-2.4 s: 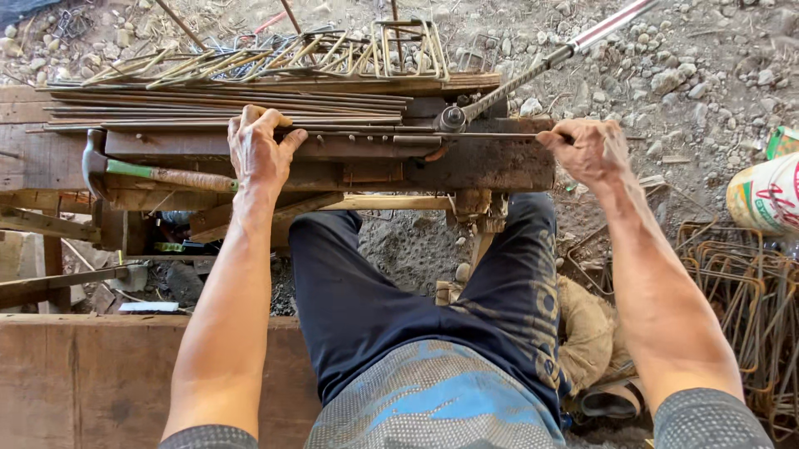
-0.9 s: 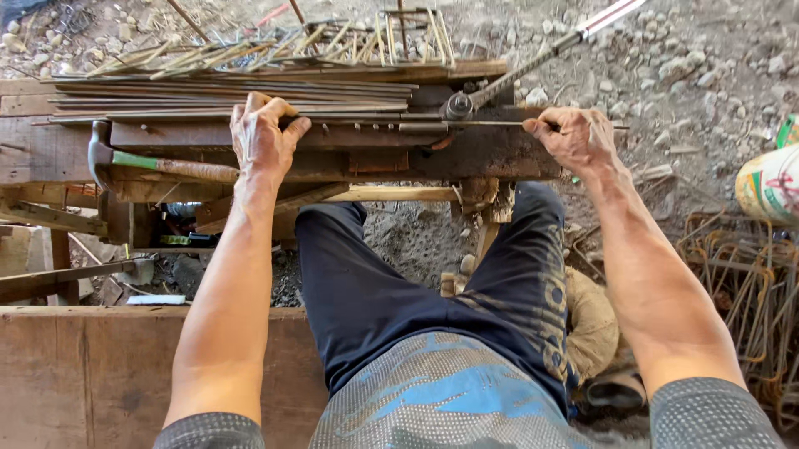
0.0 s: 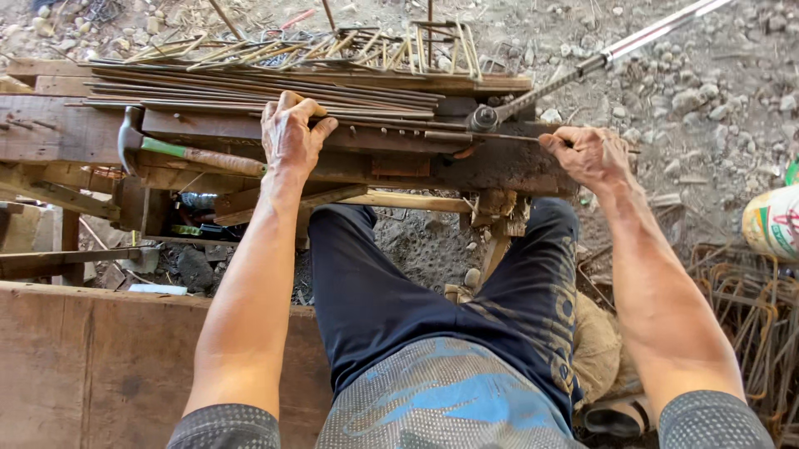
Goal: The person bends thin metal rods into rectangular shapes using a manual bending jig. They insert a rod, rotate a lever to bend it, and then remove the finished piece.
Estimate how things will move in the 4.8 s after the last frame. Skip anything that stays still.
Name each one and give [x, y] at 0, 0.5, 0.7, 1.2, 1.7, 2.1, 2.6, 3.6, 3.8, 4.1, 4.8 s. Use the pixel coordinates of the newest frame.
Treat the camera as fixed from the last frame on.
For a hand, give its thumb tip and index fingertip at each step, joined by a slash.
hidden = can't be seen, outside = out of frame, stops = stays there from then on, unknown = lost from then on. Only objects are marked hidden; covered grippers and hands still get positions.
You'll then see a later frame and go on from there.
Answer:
thin metal rod: [437, 130] [438, 131] [442, 129] [443, 133] [439, 130] [442, 130] [441, 128] [412, 120] [383, 117] [366, 123] [343, 124]
left hand: [333, 123]/[321, 114] [335, 123]/[322, 117] [336, 124]/[324, 114] [338, 125]/[324, 121] [339, 123]/[323, 117] [342, 124]/[324, 117] [340, 123]/[325, 116] [342, 120]/[338, 114] [308, 118]/[301, 110] [274, 124]/[267, 114] [265, 118]/[264, 110]
right hand: [543, 137]/[556, 158] [542, 143]/[557, 161] [542, 143]/[567, 168] [545, 149]/[554, 153] [547, 144]/[572, 165] [549, 142]/[566, 156] [549, 143]/[559, 143] [566, 133]/[580, 138] [598, 125]/[608, 124] [581, 132]/[588, 127] [543, 133]/[553, 129]

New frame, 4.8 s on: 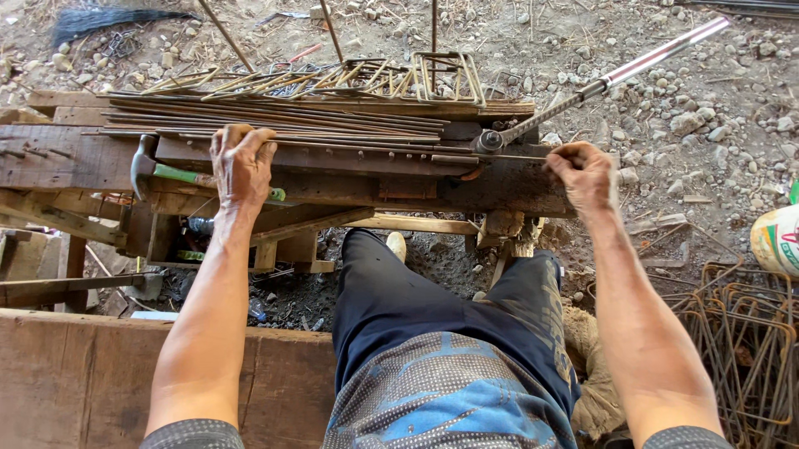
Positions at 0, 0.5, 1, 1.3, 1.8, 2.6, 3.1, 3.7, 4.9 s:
thin metal rod: [350, 148] [313, 144] [292, 144] [288, 145] [294, 147] [312, 140] [305, 138] [309, 137] [300, 144]
bending lever with chrome handle: [603, 84] [603, 84] [603, 84] [603, 84] [603, 84] [603, 84] [586, 91] [615, 110] [636, 271]
left hand: [274, 143]/[272, 136] [339, 150]/[332, 137] [341, 148]/[333, 138] [341, 146]/[334, 138] [344, 149]/[343, 147] stops
right hand: [546, 154]/[556, 150] [519, 153]/[524, 155] [498, 161]/[502, 153] [492, 163]/[495, 155] [494, 163]/[496, 154] [498, 166]/[495, 155] [598, 103]/[577, 77] [632, 100]/[640, 112] [620, 278]/[653, 304]

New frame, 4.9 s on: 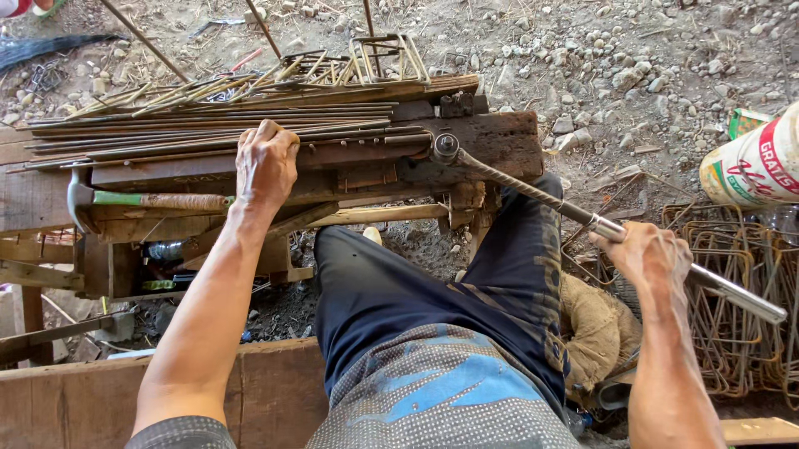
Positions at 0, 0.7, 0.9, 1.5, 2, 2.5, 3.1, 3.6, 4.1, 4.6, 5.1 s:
thin metal rod: [250, 150] [252, 151] [252, 152] [241, 150] [243, 153] [243, 152] [490, 97] [615, 180] [511, 161] [489, 131] [488, 128]
bending lever with chrome handle: [599, 224] [601, 201] [604, 165] [560, 69] [567, 85] [545, 58] [551, 54] stops
left hand: [294, 147]/[295, 145] [299, 151]/[295, 123] [302, 150]/[299, 137] [298, 152]/[301, 146] [298, 153]/[303, 151] [304, 141]/[305, 141] outside [411, 209]/[419, 195] [296, 183]/[294, 169] [307, 160]/[301, 140] [318, 169]/[310, 145]
right hand: [586, 233]/[620, 254] [583, 233]/[619, 196] [586, 188]/[625, 147] [549, 130]/[565, 80] [555, 136]/[563, 94] [551, 130]/[560, 95] [498, 155]/[480, 127] [620, 201]/[623, 188] [570, 190]/[565, 178] [547, 139]/[541, 135] [506, 134]/[506, 133]

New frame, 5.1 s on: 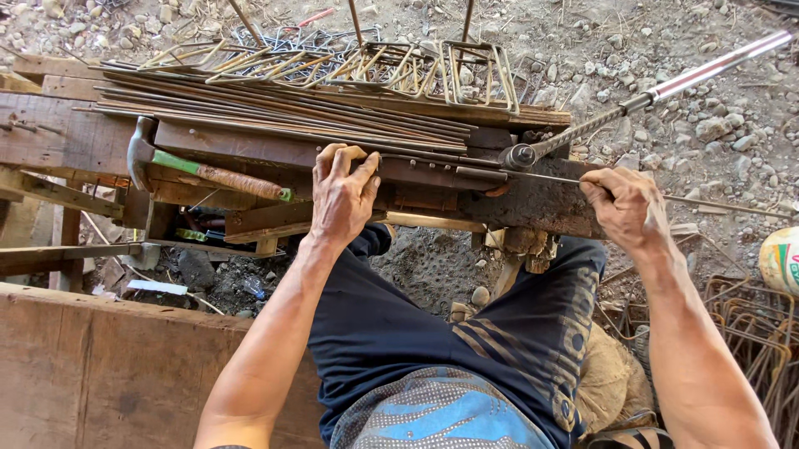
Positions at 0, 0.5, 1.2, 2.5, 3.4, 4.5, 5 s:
thin metal rod: [568, 181] [562, 181] [564, 182] [555, 186] [549, 208] [526, 258] [523, 244]
bending lever with chrome handle: [652, 96] [652, 96] [652, 96] [651, 115] [675, 150] [691, 224] [679, 221]
left hand: [377, 179]/[375, 153] [375, 180]/[376, 155] [375, 171]/[376, 156] [375, 184]/[372, 158] [375, 184]/[373, 159] outside [577, 448]/[580, 429]
right hand: [582, 186]/[582, 184] [580, 189]/[581, 183] [580, 187]/[580, 185] [650, 113]/[661, 125] [651, 161]/[676, 162] [649, 223]/[695, 228] [649, 227]/[687, 220]

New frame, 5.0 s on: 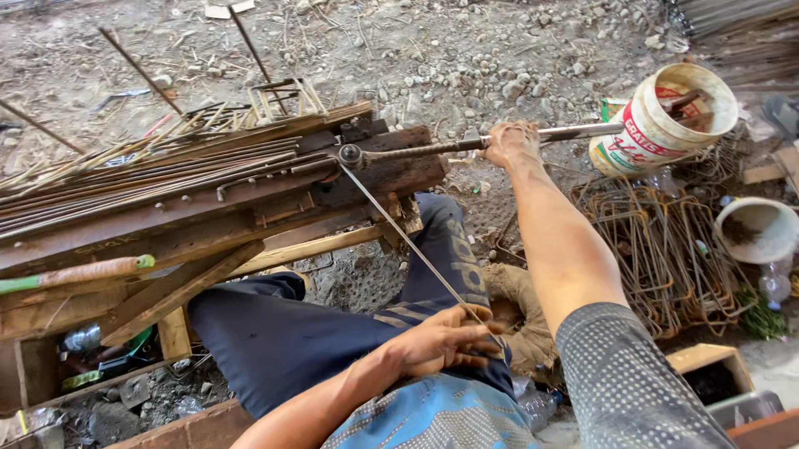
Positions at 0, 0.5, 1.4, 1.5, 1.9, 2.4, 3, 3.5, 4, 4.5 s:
thin metal rod: [370, 197] [362, 202] [354, 217] [353, 211] [350, 211] [347, 217] [350, 212] [350, 221] [328, 161] [283, 72]
bending lever with chrome handle: [492, 142] [491, 153] [501, 172] [500, 165] [501, 182] [501, 189] [500, 167] [499, 164] [495, 162] [425, 77]
left hand: [484, 329]/[487, 318] [451, 340]/[453, 347] [410, 358]/[408, 365] [416, 354]/[411, 360] [402, 361]/[403, 366] [398, 365]/[398, 373] [412, 361]/[412, 366] [407, 360]/[416, 360] [337, 259]/[362, 229] [438, 310]/[436, 310]
right hand: [474, 155]/[496, 140] [481, 159]/[500, 159] [485, 182]/[510, 182] [482, 177]/[509, 173] [483, 190]/[511, 191] [483, 196]/[511, 199] [486, 180]/[508, 176] [485, 175]/[506, 174] [488, 170]/[503, 172] [422, 176]/[407, 164]

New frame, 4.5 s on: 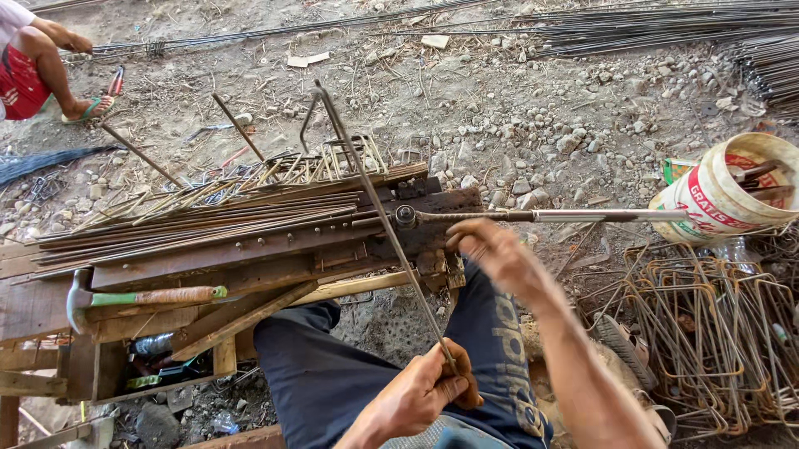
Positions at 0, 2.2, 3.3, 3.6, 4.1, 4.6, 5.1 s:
thin metal rod: [352, 152] [388, 247] [412, 220] [406, 216] [408, 216] [403, 219] [401, 222]
bending lever with chrome handle: [537, 216] [537, 216] [537, 216] [537, 216] [537, 216] [537, 216] [471, 142]
left hand: [468, 378]/[465, 378] [319, 311]/[331, 296] [350, 301]/[347, 278] [349, 294]/[346, 274] [348, 295]/[345, 271] [348, 298]/[346, 273] [348, 302]/[339, 273]
right hand: [464, 246]/[451, 231] [459, 254]/[458, 257] [452, 216]/[468, 226] [436, 208]/[453, 221] [435, 214]/[444, 221] [429, 194]/[425, 191] [480, 157]/[467, 155]

